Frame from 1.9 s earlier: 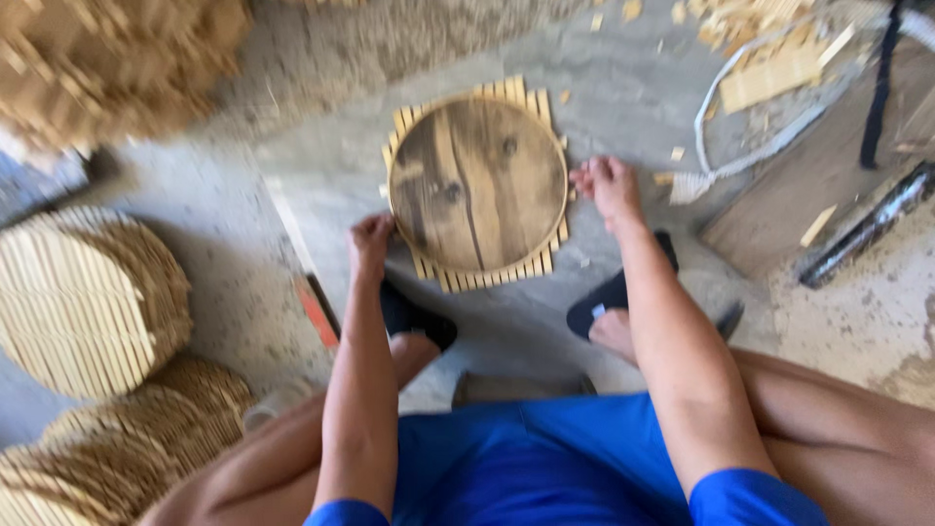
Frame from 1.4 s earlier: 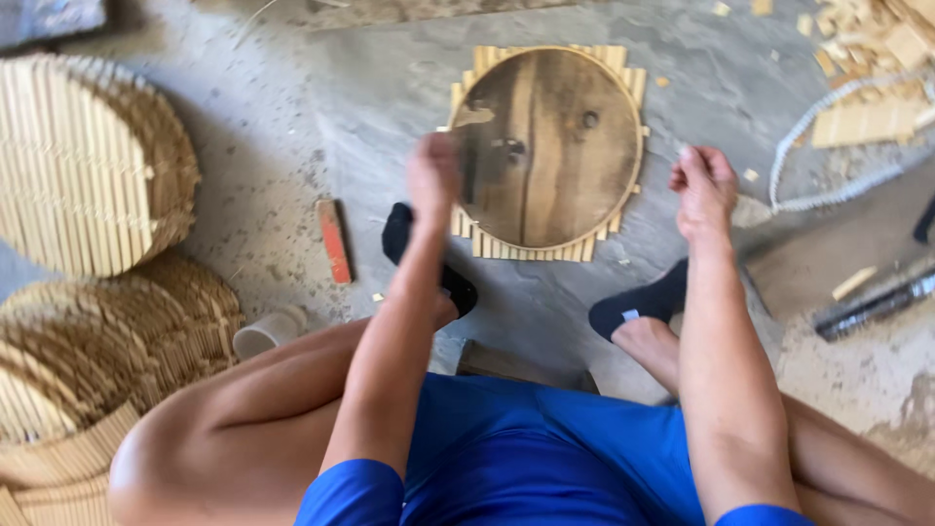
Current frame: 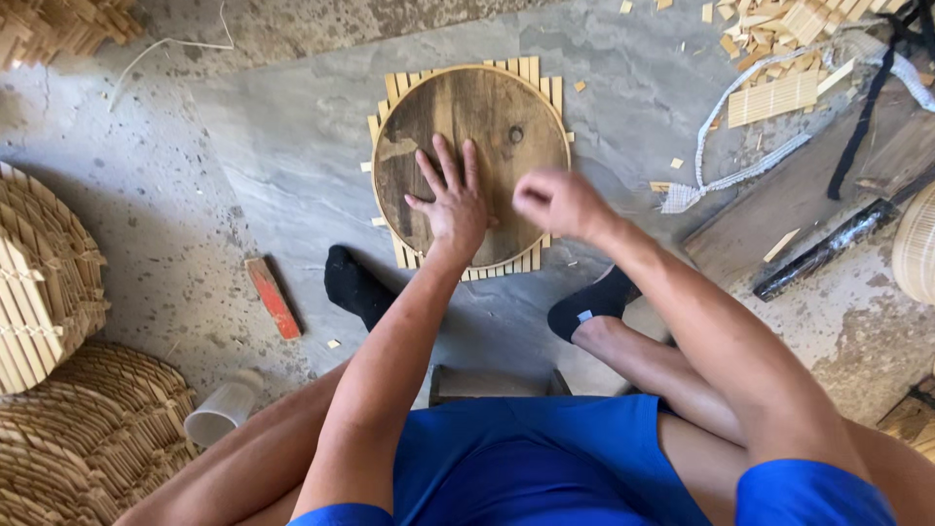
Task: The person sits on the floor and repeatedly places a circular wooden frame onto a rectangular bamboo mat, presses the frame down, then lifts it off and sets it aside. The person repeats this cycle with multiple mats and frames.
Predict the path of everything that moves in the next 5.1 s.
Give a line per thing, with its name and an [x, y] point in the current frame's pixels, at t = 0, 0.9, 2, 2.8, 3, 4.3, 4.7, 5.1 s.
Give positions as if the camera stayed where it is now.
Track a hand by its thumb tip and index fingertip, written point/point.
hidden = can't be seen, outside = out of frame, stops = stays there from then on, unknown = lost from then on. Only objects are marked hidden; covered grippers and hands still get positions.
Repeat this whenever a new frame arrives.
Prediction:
left hand: [496, 224]/[465, 141] [500, 223]/[468, 141] [499, 226]/[465, 146] [498, 217]/[464, 144] [500, 220]/[467, 145] [358, 202]/[366, 203] [353, 201]/[363, 199] [330, 191]/[338, 187]
right hand: [521, 200]/[522, 198] [491, 276]/[490, 264] [484, 281]/[465, 258] [468, 285]/[460, 264] [471, 283]/[464, 263] [645, 171]/[633, 172] [644, 171]/[640, 175] [639, 155]/[633, 159]

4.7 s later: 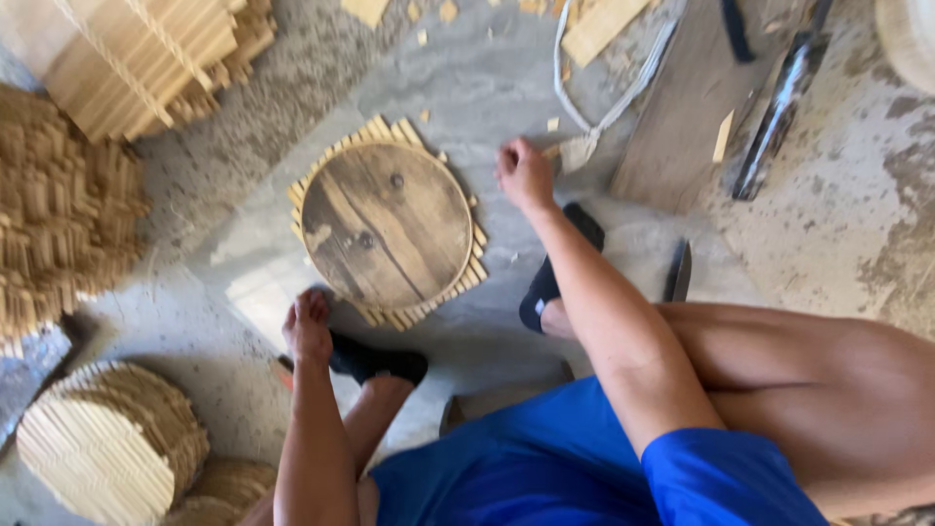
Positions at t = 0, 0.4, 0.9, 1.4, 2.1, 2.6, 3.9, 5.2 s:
round wooden frame disc: [387, 225] [387, 225] [387, 225] [358, 222] [374, 220] [373, 225] [367, 238] [369, 227]
left hand: [296, 295]/[308, 290] [278, 296]/[287, 290] [268, 303]/[278, 294] [343, 258]/[309, 230] [354, 264]/[325, 225] [352, 267]/[319, 229] [383, 270]/[324, 225] [378, 255]/[332, 214]
right hand: [498, 151]/[500, 155] [487, 140]/[487, 146] [496, 136]/[492, 143] [431, 110]/[431, 118] [247, 282]/[247, 275] [248, 261]/[247, 259] [355, 156]/[360, 151] [435, 253]/[438, 248]

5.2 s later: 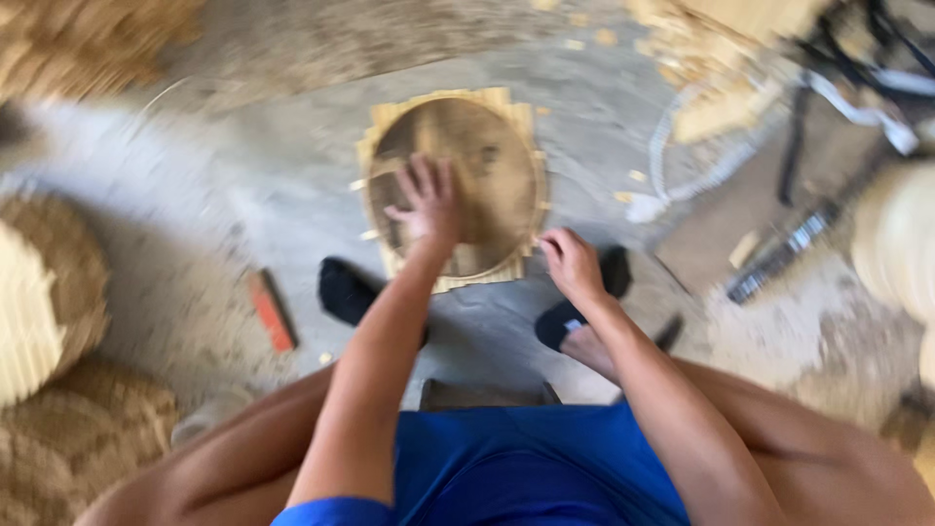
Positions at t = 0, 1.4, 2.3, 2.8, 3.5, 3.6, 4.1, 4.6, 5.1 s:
round wooden frame disc: [454, 187] [450, 172] [445, 176] [430, 175] [437, 176] [448, 173] [337, 174] [155, 212] [155, 212]
bamboo slat mat: [454, 188] [454, 188] [454, 188] [454, 188] [454, 188] [454, 188] [454, 188] [454, 188] [419, 151]
left hand: [464, 218]/[446, 159] [444, 197]/[429, 144] [436, 204]/[429, 148] [437, 198]/[421, 144] [438, 208]/[417, 140] [403, 180]/[364, 137] [211, 146]/[206, 162] [290, 146]/[284, 137] [314, 141]/[322, 149]
right hand: [542, 243]/[546, 240] [364, 270]/[360, 262] [426, 291]/[419, 278] [496, 278]/[487, 272] [564, 138]/[564, 134] [558, 151]/[561, 150] [452, 164]/[454, 169] [500, 131]/[495, 121] [521, 130]/[513, 130]

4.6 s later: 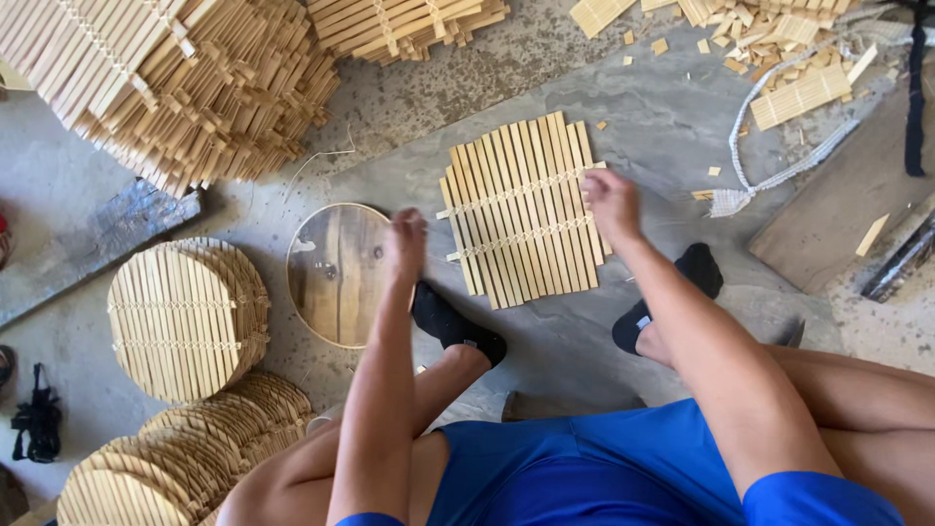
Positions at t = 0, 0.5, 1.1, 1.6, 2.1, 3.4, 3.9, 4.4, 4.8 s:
bamboo slat mat: [523, 210] [512, 210] outside outside stops
bamboo slat mat: outside outside outside outside outside outside outside [514, 80] [481, 131]
left hand: [419, 219]/[416, 213] [437, 213]/[443, 218] [399, 70]/[398, 61] [365, 62]/[385, 74] [637, 19]/[633, 28] outside outside [418, 142]/[427, 143] [418, 194]/[419, 187]
right hand: [586, 183]/[582, 175] [611, 179]/[604, 180] [628, 167]/[631, 163] [625, 164]/[629, 156] [639, 162]/[643, 155] [636, 158]/[644, 148] [607, 165]/[610, 158] [637, 98]/[623, 101] [586, 128]/[578, 125]

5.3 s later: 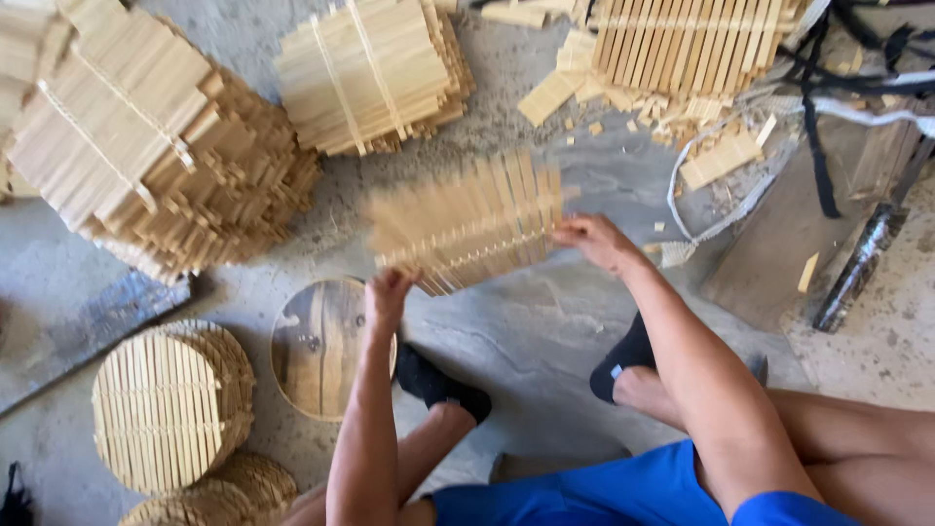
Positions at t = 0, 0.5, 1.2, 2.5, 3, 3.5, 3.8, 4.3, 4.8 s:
round wooden frame disc: [330, 351] [330, 351] [330, 351] [498, 249] [515, 271] [510, 273] [511, 270] [527, 269] [525, 272]
bamboo slat mat: [467, 224] [505, 264] stops
left hand: [419, 272]/[417, 270] [410, 293]/[408, 290] [284, 311]/[284, 311] [438, 311]/[446, 308] [445, 313]/[448, 314] [438, 312]/[438, 311] [444, 305]/[445, 304] stops
right hand: [557, 240]/[557, 235] [565, 239]/[568, 234] [566, 216]/[564, 219] [590, 220]/[583, 223] [587, 213]/[582, 217] [600, 212]/[598, 213] [620, 241]/[618, 246] stops

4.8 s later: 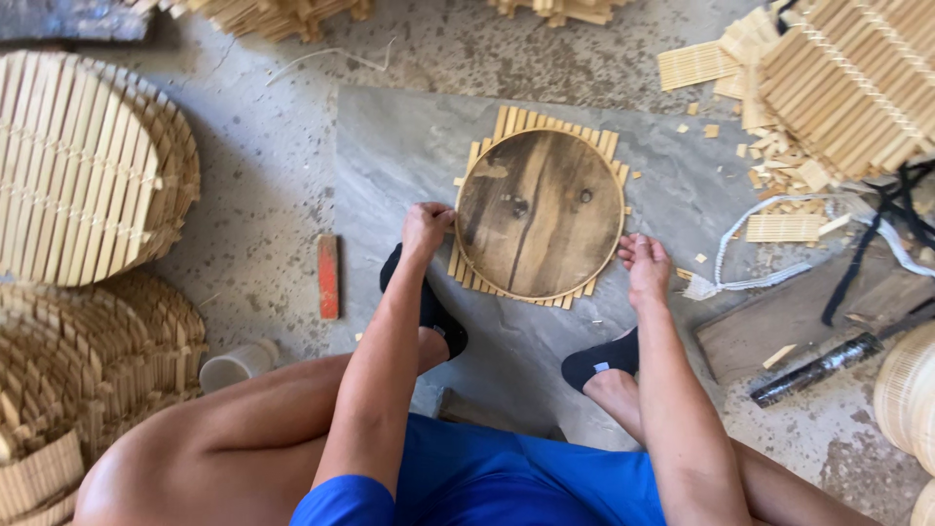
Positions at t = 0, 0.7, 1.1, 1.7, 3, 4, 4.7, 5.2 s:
round wooden frame disc: [539, 213] [539, 208] [545, 212] [550, 215] [540, 204] [531, 206] [548, 196] [551, 198]
right hand: [642, 237]/[632, 237] [639, 237]/[629, 236] [640, 237]/[628, 237] [646, 238]/[632, 239] [638, 231]/[627, 233] [630, 231]/[619, 230] [656, 221]/[645, 223] [659, 215]/[649, 218]

